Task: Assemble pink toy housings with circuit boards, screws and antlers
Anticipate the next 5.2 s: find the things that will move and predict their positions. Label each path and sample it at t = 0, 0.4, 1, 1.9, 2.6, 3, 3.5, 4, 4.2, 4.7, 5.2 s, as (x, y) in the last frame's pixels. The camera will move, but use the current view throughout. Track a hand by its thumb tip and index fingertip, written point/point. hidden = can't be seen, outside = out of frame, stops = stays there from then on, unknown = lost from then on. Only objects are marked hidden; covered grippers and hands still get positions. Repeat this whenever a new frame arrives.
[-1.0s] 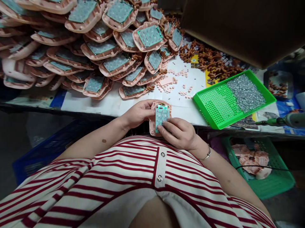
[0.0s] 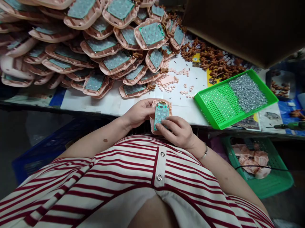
pink toy housing with circuit board: (161, 117) (161, 116) (161, 121) (160, 118) (164, 106) (163, 106) (164, 106) (161, 107) (161, 106) (165, 107) (187, 113)
left hand: (163, 111)/(168, 104) (160, 110)/(167, 105) (168, 118)/(171, 110) (166, 114)/(169, 108) (173, 109)/(173, 95) (172, 108)/(172, 95) (172, 110)/(172, 94) (168, 108)/(169, 99) (168, 107)/(169, 99) (174, 109)/(173, 101) (196, 116)/(195, 107)
right hand: (156, 130)/(157, 126) (156, 130)/(157, 126) (166, 109)/(164, 107) (158, 131)/(161, 104) (158, 117)/(166, 91) (157, 117)/(167, 92) (158, 118)/(165, 95) (164, 111)/(166, 92) (163, 111)/(165, 92) (181, 112)/(191, 89) outside

